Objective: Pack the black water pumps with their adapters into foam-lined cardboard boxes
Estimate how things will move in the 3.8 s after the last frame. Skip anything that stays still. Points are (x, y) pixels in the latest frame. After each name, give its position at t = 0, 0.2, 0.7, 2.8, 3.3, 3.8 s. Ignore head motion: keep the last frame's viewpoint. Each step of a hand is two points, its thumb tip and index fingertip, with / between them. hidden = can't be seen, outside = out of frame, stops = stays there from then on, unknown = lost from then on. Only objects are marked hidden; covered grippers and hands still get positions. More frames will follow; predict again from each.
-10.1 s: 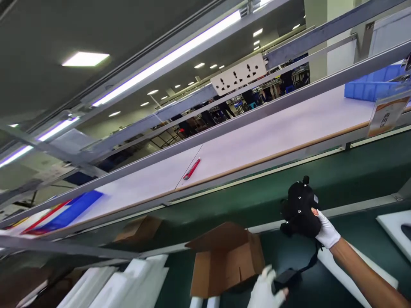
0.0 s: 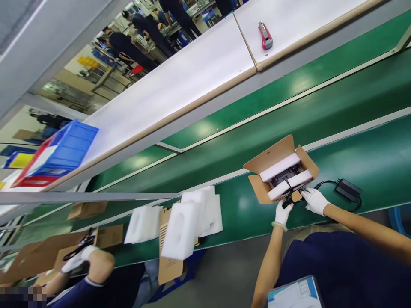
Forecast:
black power adapter with cord: (348, 190) (348, 190) (341, 199) (341, 181) (341, 185) (341, 185)
left hand: (293, 205)/(289, 202) (291, 208)/(291, 210) (290, 196)/(292, 195) unknown
right hand: (308, 209)/(302, 194) (309, 222)/(302, 209) (317, 168)/(327, 171) (300, 163)/(298, 163) (303, 159)/(300, 161) (305, 166)/(300, 165)

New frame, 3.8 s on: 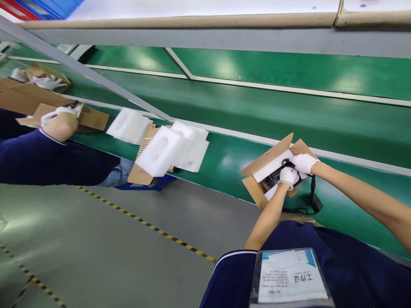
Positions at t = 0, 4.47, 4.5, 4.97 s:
black power adapter with cord: (315, 203) (301, 214) (302, 216) (282, 192)
brown cardboard box: (278, 173) (278, 173) (278, 173) (277, 186)
right hand: (297, 168)/(293, 164) (305, 221)/(295, 210) (308, 222)/(298, 211) (290, 194)/(288, 185)

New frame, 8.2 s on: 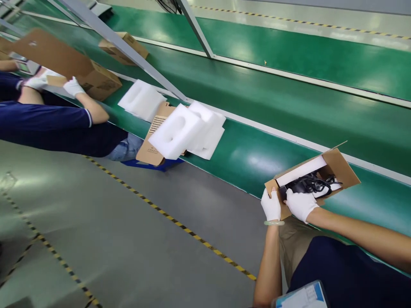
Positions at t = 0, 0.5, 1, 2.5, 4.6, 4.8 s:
black power adapter with cord: (294, 188) (293, 185) (286, 184) stops
left hand: (273, 188)/(274, 185) (271, 188)/(273, 187) (266, 177)/(264, 174) (309, 197)/(310, 195) (315, 200)/(314, 195) (313, 200)/(313, 196)
right hand: (287, 199)/(292, 195) (282, 202)/(289, 199) (296, 202)/(294, 199) (327, 191)/(323, 188) (320, 195)/(318, 189) (320, 195)/(319, 189)

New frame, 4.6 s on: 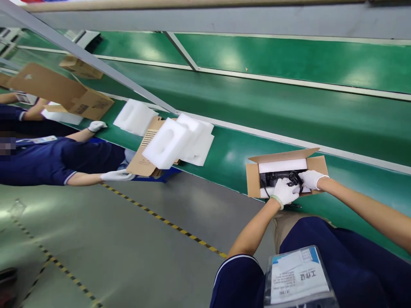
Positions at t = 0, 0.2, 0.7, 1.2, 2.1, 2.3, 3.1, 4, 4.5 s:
black power adapter with cord: (271, 179) (271, 179) (271, 179) (271, 179) (271, 179) (271, 179) (271, 179) (271, 179) (283, 182)
left hand: (297, 193)/(297, 189) (296, 193)/(296, 190) (297, 193)/(297, 191) (298, 199)/(299, 198) (301, 199)/(301, 192) (297, 194)/(299, 195) (282, 221)/(285, 214) (285, 234)/(281, 205) (280, 183)/(283, 180)
right hand: (301, 188)/(300, 182) (301, 188)/(300, 183) (302, 191)/(301, 186) (299, 188)/(298, 181) (307, 196)/(306, 196) (304, 192)/(304, 192) (308, 208)/(305, 207) (302, 222)/(298, 225) (292, 190)/(290, 181)

